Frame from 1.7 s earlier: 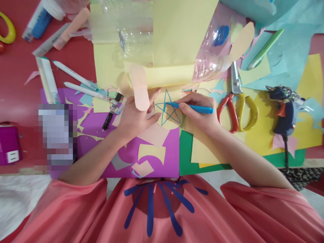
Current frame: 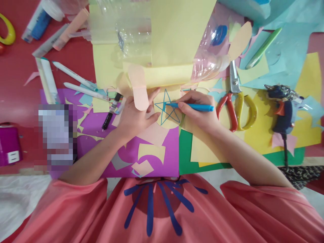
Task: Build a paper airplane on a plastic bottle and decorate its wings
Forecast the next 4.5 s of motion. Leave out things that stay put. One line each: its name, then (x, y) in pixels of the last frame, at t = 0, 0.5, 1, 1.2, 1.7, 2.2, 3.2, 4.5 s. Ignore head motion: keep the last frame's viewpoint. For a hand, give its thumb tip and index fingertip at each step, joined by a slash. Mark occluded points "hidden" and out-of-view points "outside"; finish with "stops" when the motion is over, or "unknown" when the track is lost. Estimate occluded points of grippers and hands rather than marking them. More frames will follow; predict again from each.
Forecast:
right hand: (177, 105)/(178, 108) (175, 107)/(178, 112) (178, 103)/(180, 106) (177, 104)/(179, 108) (176, 109)/(179, 115) (177, 104)/(179, 106) stops

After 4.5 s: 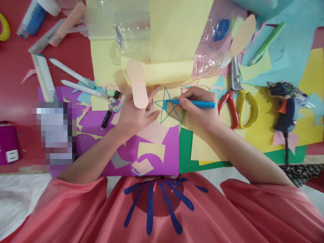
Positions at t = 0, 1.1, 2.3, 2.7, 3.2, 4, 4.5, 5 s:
blue marker: (193, 103) (196, 103) (196, 102) (195, 104) (199, 102) (195, 105) (197, 101) (196, 104)
right hand: (177, 100)/(180, 104) (180, 98)/(182, 104) (182, 98)/(184, 104) (181, 104)/(184, 109) (185, 99)/(187, 106) (182, 105)/(184, 110) (184, 96)/(187, 103) (182, 102)/(184, 108)

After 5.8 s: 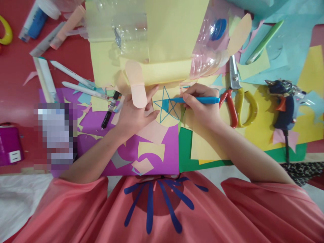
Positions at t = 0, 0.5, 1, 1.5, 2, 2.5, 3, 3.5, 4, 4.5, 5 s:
right hand: (183, 96)/(185, 103) (182, 104)/(184, 111) (183, 98)/(185, 105) (185, 98)/(187, 106) (184, 102)/(186, 108) (184, 97)/(187, 104) (185, 103)/(186, 109) (185, 103)/(186, 109) (185, 102)/(186, 108) (186, 101)/(188, 108) (187, 100)/(189, 108)

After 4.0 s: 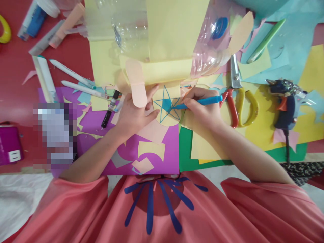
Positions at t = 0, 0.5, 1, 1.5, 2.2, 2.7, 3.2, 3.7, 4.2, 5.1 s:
blue marker: (198, 103) (200, 102) (200, 101) (200, 103) (201, 102) (188, 114) (187, 115) (186, 121) (188, 113) (187, 120)
right hand: (185, 102)/(187, 108) (186, 100)/(188, 108) (188, 100)/(189, 107) (187, 102)/(187, 109) (185, 96)/(184, 106) (170, 113)/(170, 113) (169, 115)/(170, 117) (167, 121)/(171, 125) (170, 111)/(172, 113) (167, 120)/(172, 125)

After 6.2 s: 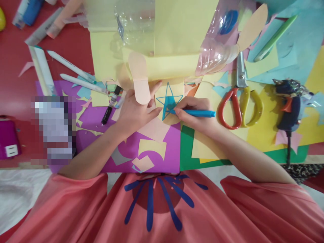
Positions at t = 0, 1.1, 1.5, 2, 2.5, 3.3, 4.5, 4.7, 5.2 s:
blue marker: (192, 113) (193, 110) (193, 114) (195, 111) (195, 112) (197, 110) (196, 112) (199, 109) (203, 100)
right hand: (173, 111)/(177, 117) (176, 107)/(180, 113) (174, 112)/(179, 118) (176, 108)/(181, 115) (176, 111)/(181, 117) (180, 108)/(184, 115) (178, 109)/(182, 117) (181, 106)/(185, 114) (186, 93)/(183, 99)

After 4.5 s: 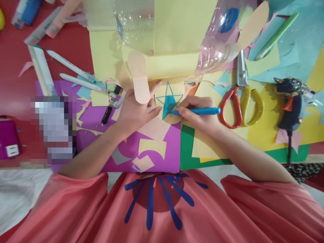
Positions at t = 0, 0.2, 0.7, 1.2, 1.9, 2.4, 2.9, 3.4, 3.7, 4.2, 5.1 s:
blue marker: (196, 111) (199, 109) (203, 99) (200, 103) (201, 101) (201, 101) (201, 102) (213, 96) (205, 102) (202, 103) (203, 102)
right hand: (178, 109)/(182, 117) (181, 106)/(185, 114) (186, 92)/(183, 98) (174, 104)/(186, 110) (177, 104)/(188, 109) (177, 103)/(188, 108) (178, 102)/(188, 108) (183, 92)/(190, 101) (178, 99)/(188, 107) (175, 101)/(188, 109) (178, 101)/(188, 109)

